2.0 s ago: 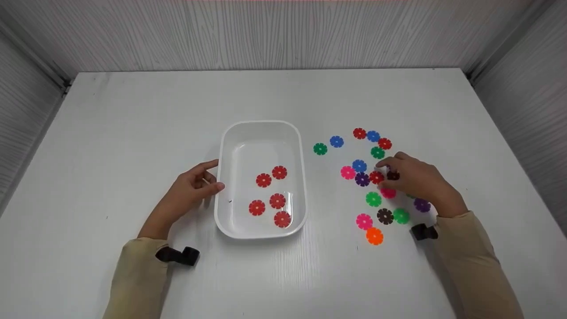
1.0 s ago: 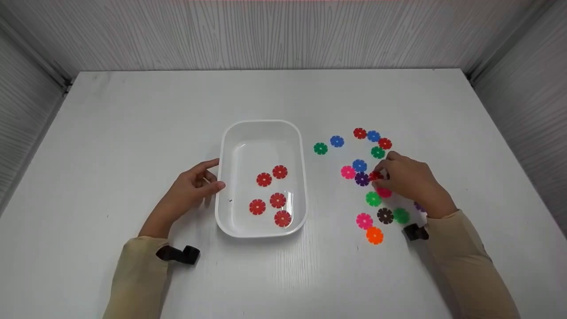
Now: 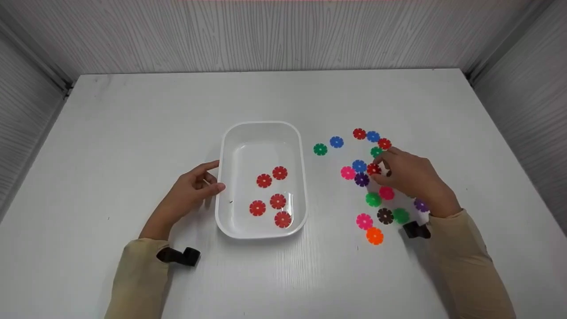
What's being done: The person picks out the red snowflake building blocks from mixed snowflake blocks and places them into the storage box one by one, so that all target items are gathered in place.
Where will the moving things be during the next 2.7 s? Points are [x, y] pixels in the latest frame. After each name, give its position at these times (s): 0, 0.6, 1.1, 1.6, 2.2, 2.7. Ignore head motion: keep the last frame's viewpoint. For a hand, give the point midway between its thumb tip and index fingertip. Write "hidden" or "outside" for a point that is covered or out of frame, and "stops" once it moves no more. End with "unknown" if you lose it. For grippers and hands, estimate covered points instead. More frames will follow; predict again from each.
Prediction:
red snowflake block: [374, 169] [326, 168] [293, 173] [271, 177] [248, 183] [249, 192]
right hand: [371, 171] [323, 169] [289, 172] [266, 178] [247, 181] [261, 161]

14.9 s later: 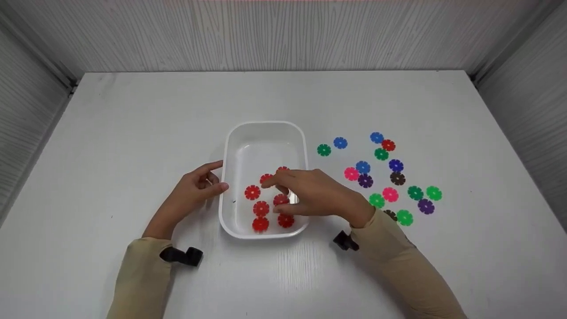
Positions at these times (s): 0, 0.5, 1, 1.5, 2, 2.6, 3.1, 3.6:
right hand: [268, 197] [302, 167] [359, 131] [390, 133] [389, 141] [385, 143] [389, 147] [391, 139]

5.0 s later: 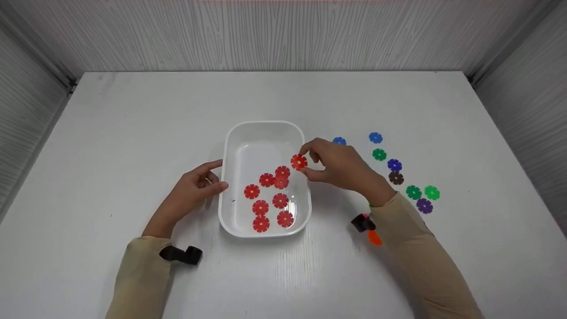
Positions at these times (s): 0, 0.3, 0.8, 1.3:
red snowflake block: [299, 162] [283, 169] [254, 186] [242, 196]
right hand: [299, 160] [283, 169] [255, 187] [244, 193]

